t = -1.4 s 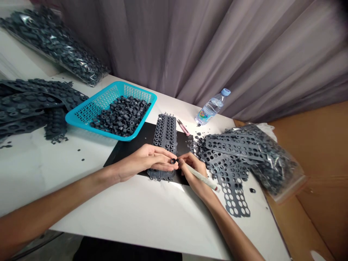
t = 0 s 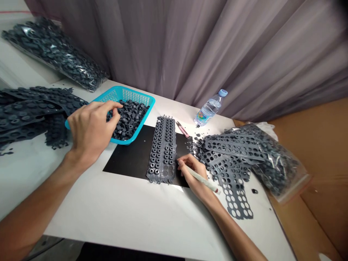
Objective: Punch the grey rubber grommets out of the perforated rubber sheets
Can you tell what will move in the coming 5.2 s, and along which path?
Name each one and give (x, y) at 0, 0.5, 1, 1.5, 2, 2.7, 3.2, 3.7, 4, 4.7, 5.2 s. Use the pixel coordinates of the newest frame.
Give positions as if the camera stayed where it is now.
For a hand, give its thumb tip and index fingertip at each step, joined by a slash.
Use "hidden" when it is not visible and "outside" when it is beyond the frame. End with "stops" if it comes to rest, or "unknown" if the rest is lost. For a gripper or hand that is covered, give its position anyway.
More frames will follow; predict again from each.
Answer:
grey rubber grommet: hidden hidden hidden hidden (171, 159) (168, 161) (166, 152) hidden hidden hidden hidden
left hand: (116, 109)/(122, 105) (171, 165)/(174, 161) (170, 165)/(174, 162) (173, 161)/(176, 164) (170, 157)/(173, 158) (171, 156)/(175, 159) (168, 146)/(170, 150) (154, 137)/(157, 138) (167, 165)/(165, 165) (166, 165)/(167, 164) (169, 164)/(169, 167)
right hand: (180, 160)/(180, 165) (180, 166)/(179, 166) (179, 166)/(177, 167) (178, 167)/(178, 171) (183, 160)/(182, 164) (180, 161)/(180, 166) (180, 162)/(179, 166) (179, 161)/(179, 168) (175, 168)/(175, 169) stops

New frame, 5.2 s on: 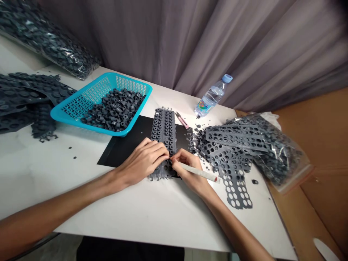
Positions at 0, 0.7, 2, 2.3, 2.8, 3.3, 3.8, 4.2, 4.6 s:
white pen-shaped craft knife: (196, 171) (197, 170) (201, 168) (200, 168) (199, 168) (199, 168) (199, 168) (198, 168) (205, 172)
grey rubber grommet: hidden hidden (167, 150) (167, 151) (167, 152) (168, 152) (168, 151) (162, 130) hidden
left hand: (168, 156)/(167, 159) (165, 156)/(168, 157) (166, 146)/(170, 148) (167, 146)/(172, 148) (167, 146)/(172, 149) (168, 146)/(173, 148) (168, 147)/(173, 147) (159, 129)/(165, 128) (142, 122)/(145, 122)
right hand: (173, 161)/(174, 164) (174, 161)/(174, 162) (177, 155)/(178, 157) (177, 154)/(177, 158) (176, 155)/(177, 159) (176, 156)/(177, 158) (176, 156)/(177, 159) (176, 155)/(176, 158) (184, 152)/(181, 154)

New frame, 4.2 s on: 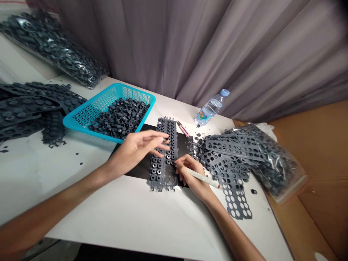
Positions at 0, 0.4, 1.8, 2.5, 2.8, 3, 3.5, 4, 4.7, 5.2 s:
white pen-shaped craft knife: (199, 176) (206, 181) (201, 179) (204, 175) (203, 174) (204, 174) (203, 176) (201, 177) stops
grey rubber grommet: hidden hidden hidden (174, 160) (174, 159) (169, 152) hidden hidden hidden hidden
left hand: (164, 139)/(169, 137) (147, 131)/(150, 130) (174, 154)/(176, 156) (175, 157)/(179, 157) (176, 157)/(179, 158) (175, 157)/(173, 152) (158, 139)/(161, 133) (169, 167)/(172, 162) stops
right hand: (178, 163)/(177, 165) (185, 160)/(183, 162) (180, 167)/(181, 170) (183, 162)/(182, 164) (183, 163)/(182, 164) (183, 163)/(182, 164) (182, 163)/(181, 164) (179, 165)/(177, 167) stops

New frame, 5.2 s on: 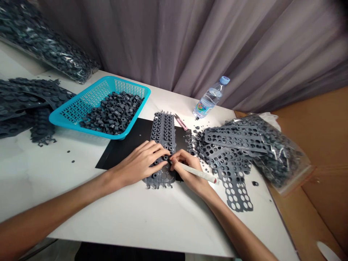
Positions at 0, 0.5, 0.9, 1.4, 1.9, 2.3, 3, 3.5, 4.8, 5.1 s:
grey rubber grommet: hidden hidden (166, 152) (164, 156) (163, 155) (163, 156) (162, 157) (162, 158) (162, 162) hidden
left hand: (165, 162)/(169, 156) (165, 153)/(167, 155) (165, 147)/(167, 148) (167, 152)/(172, 153) (166, 148)/(172, 153) (167, 149)/(172, 154) (167, 149)/(171, 158) (166, 148)/(169, 159) (169, 150)/(171, 163) (171, 157)/(171, 169)

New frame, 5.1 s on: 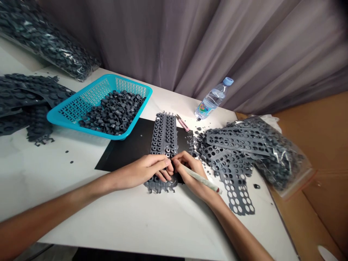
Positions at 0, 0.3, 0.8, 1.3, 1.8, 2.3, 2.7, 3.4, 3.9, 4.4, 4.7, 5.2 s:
grey rubber grommet: hidden hidden hidden hidden hidden hidden hidden (163, 165) (162, 159) (161, 154) stops
left hand: (173, 159)/(174, 171) (175, 164)/(172, 175) (174, 160)/(173, 169) (173, 159)/(173, 169) (173, 160)/(173, 170) (173, 167)/(171, 174) (172, 168)/(172, 174) (171, 149)/(171, 165) (165, 150)/(167, 153) (163, 146)/(168, 150) (163, 144)/(169, 151) (163, 144)/(164, 149)

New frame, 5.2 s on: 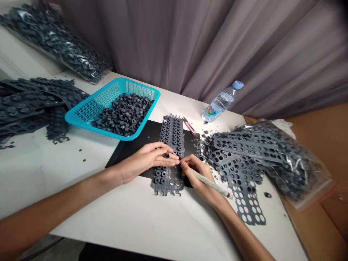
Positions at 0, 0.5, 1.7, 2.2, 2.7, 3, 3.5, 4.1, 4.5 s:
white pen-shaped craft knife: (208, 181) (208, 182) (209, 183) (208, 183) (207, 182) (207, 183) (215, 180) (212, 177) (211, 176)
grey rubber grommet: (166, 155) hidden (168, 158) (166, 161) (148, 128) hidden hidden hidden hidden
left hand: (171, 147)/(172, 151) (173, 149)/(174, 152) (173, 146)/(175, 156) (174, 148)/(175, 159) (157, 130)/(158, 132) (143, 118)/(147, 120) (136, 116)/(138, 114) (178, 164)/(181, 158) (179, 161)/(181, 158)
right hand: (183, 163)/(182, 168) (184, 163)/(182, 168) (183, 164)/(181, 168) (182, 163)/(181, 168) (183, 163)/(181, 167) (183, 163)/(180, 168) (193, 157)/(190, 160) (189, 163)/(188, 165) (188, 163)/(187, 165)

